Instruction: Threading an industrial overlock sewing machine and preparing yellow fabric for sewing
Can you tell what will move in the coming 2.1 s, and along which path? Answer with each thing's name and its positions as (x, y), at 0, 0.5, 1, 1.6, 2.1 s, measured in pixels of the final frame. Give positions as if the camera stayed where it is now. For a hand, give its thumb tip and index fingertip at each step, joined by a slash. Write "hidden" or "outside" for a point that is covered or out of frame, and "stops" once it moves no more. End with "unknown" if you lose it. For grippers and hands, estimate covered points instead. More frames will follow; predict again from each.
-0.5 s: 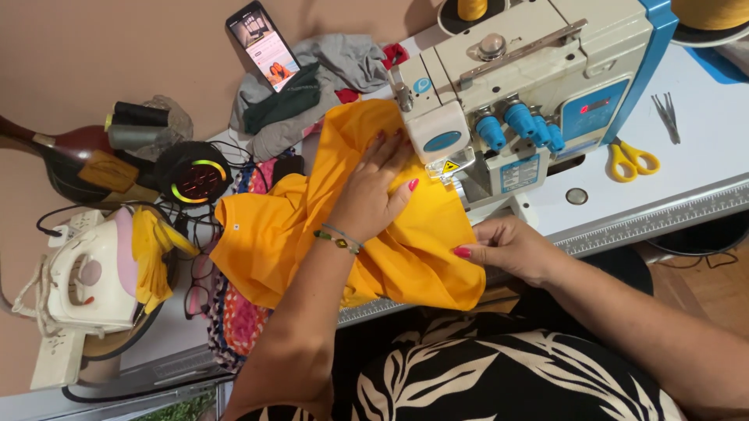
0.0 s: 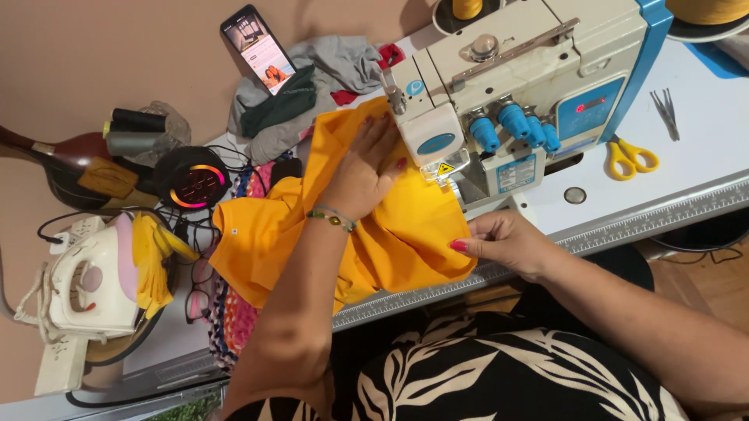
yellow fabric garment: (357, 220) (353, 214) (347, 218) (350, 238) (352, 236)
left hand: (403, 164)/(399, 126) (393, 142)/(389, 109) (363, 197)/(368, 188) (453, 278)/(453, 267) (442, 223)/(425, 184)
right hand: (449, 247)/(444, 241) (452, 236)/(449, 232) (451, 224)/(460, 232) (453, 273)/(468, 276) (451, 295)/(463, 297)

